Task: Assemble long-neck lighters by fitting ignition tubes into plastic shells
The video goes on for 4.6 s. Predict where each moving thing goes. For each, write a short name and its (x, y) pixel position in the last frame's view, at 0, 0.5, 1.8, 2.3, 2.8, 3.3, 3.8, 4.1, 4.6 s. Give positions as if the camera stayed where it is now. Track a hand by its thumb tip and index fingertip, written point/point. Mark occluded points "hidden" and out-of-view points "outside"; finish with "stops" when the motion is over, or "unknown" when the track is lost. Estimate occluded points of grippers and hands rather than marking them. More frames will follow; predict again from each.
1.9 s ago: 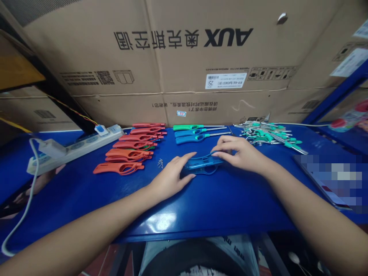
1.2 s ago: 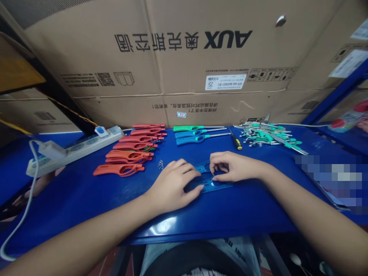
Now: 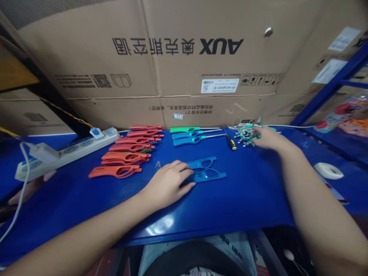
metal ignition tube with wires and green tip: hidden hidden hidden hidden hidden (267, 130) (251, 119) (208, 153) (202, 164)
left hand: (194, 183)/(194, 176) (192, 182)/(194, 176) (192, 182)/(194, 175) (192, 182)/(194, 175) (192, 182)/(193, 175) (192, 181)/(194, 175) (192, 179)/(192, 173) (189, 163)/(184, 154) (194, 164)/(193, 180)
right hand: (252, 140)/(250, 137) (257, 142)/(251, 138) (253, 136)/(252, 138) (268, 140)/(265, 139) (259, 133)/(261, 130) (264, 135)/(264, 133) (246, 122)/(247, 120) (207, 154)/(204, 151) (206, 167)/(197, 165)

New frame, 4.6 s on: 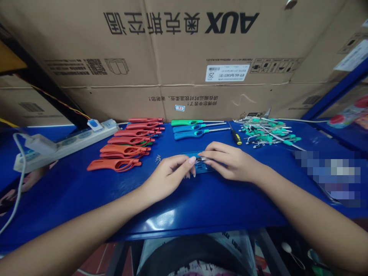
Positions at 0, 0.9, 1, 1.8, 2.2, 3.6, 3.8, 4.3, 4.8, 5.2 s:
blue lighter shell half: (201, 169) (201, 169) (201, 169) (201, 169) (201, 169) (205, 168) (206, 167) (210, 167) stops
metal ignition tube with wires and green tip: (205, 159) (203, 162) (203, 164) (204, 164) (203, 167) (218, 162) (221, 165) (224, 167) stops
left hand: (195, 159)/(194, 176) (193, 165)/(197, 160) (193, 167)/(197, 162) (195, 169)/(196, 167) (195, 172)/(197, 169) (195, 167)/(198, 162) (197, 168)/(201, 164) (201, 167)/(206, 164) (201, 173)/(206, 167) (196, 174)/(204, 166)
right hand: (209, 163)/(198, 160) (206, 165)/(200, 163) (205, 166)/(200, 164) (205, 166)/(202, 163) (204, 170)/(201, 168) (215, 161)/(231, 162) (220, 167)/(232, 168) (224, 169)/(233, 165) (222, 167)/(233, 166) (226, 163)/(229, 166)

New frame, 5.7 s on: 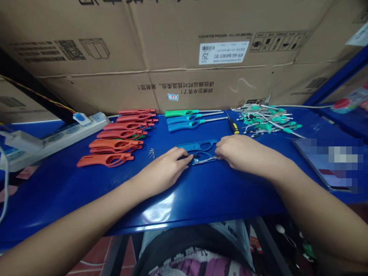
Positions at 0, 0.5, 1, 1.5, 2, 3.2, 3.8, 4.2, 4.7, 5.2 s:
metal ignition tube with wires and green tip: (215, 158) (215, 161) (215, 161) (216, 161) (213, 163) (204, 163) (210, 162) (223, 160) stops
small green plastic trigger: hidden hidden hidden hidden hidden hidden hidden hidden (251, 120) (226, 141)
left hand: (188, 165)/(196, 158) (185, 166)/(196, 158) (186, 166)/(194, 160) (186, 166)/(195, 155) (185, 165)/(195, 159) (182, 168)/(196, 166) (183, 168)/(196, 164) (181, 168)/(196, 164) (188, 168)/(197, 165) (192, 165)/(195, 163)
right hand: (225, 155)/(224, 161) (227, 158)/(226, 165) (225, 158)/(226, 164) (213, 161)/(223, 161) (212, 166)/(205, 164) (204, 163)/(209, 158) (206, 171)/(203, 166) (238, 116)/(240, 121) (246, 120)/(247, 122) (220, 135)/(226, 139)

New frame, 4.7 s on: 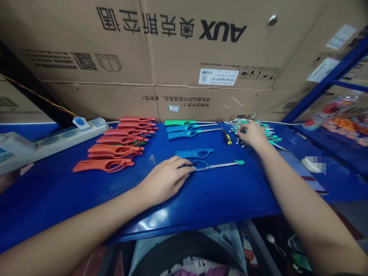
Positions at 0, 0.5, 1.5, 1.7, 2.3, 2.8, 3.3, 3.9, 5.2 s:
small green plastic trigger: (241, 132) (221, 150) (224, 156) (221, 157) (216, 159) (200, 163) (194, 165) stops
left hand: (188, 174)/(196, 171) (192, 171)/(194, 169) (188, 173)/(189, 174) (191, 174)/(190, 175) (190, 171)/(192, 165) (190, 171)/(191, 162) (190, 173)/(190, 165) (190, 173)/(190, 169) (187, 174)/(189, 170)
right hand: (237, 132)/(238, 133) (216, 145)/(221, 148) (220, 156)/(227, 152) (221, 158)/(226, 154) (220, 162)/(225, 163) (206, 163)/(206, 165) (201, 167)/(201, 170) (203, 169)/(204, 172) (195, 167)/(200, 167)

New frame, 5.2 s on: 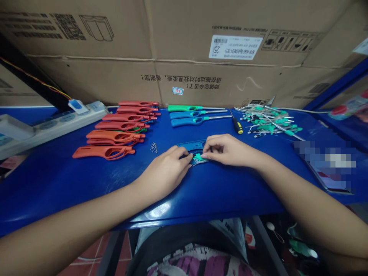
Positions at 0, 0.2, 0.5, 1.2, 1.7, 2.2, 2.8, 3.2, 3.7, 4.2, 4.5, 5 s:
right hand: (201, 158)/(205, 157) (203, 159)/(205, 159) (203, 159)/(205, 159) (229, 126)/(224, 125) (263, 117)/(259, 115) (263, 124)/(259, 115) (266, 120)/(262, 110) (270, 122)/(267, 119) (267, 121)/(263, 119) (259, 129)/(263, 128) (257, 130)/(260, 128) (257, 113)/(264, 117)

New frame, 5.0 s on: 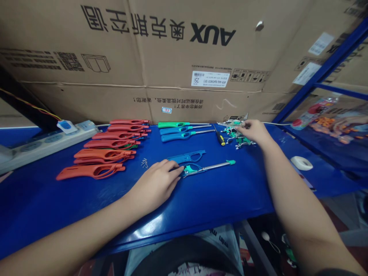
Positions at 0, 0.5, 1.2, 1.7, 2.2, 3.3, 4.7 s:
blue lighter shell half: (190, 169) (189, 169) (181, 173) stops
small piezo igniter: (239, 127) (192, 145) (179, 159) (176, 159) (178, 160) (181, 161) (182, 163)
left hand: (177, 177)/(185, 170) (186, 166)/(191, 159) (184, 164)/(181, 161) (184, 164)/(175, 161) (177, 158)/(180, 162) (182, 160)/(182, 167) (182, 163)/(183, 170)
right hand: (235, 128)/(241, 131) (197, 142)/(202, 141) (185, 173)/(185, 168) (192, 174)/(189, 175) (187, 167)/(191, 165) (186, 163)/(188, 167) (186, 165)/(188, 166)

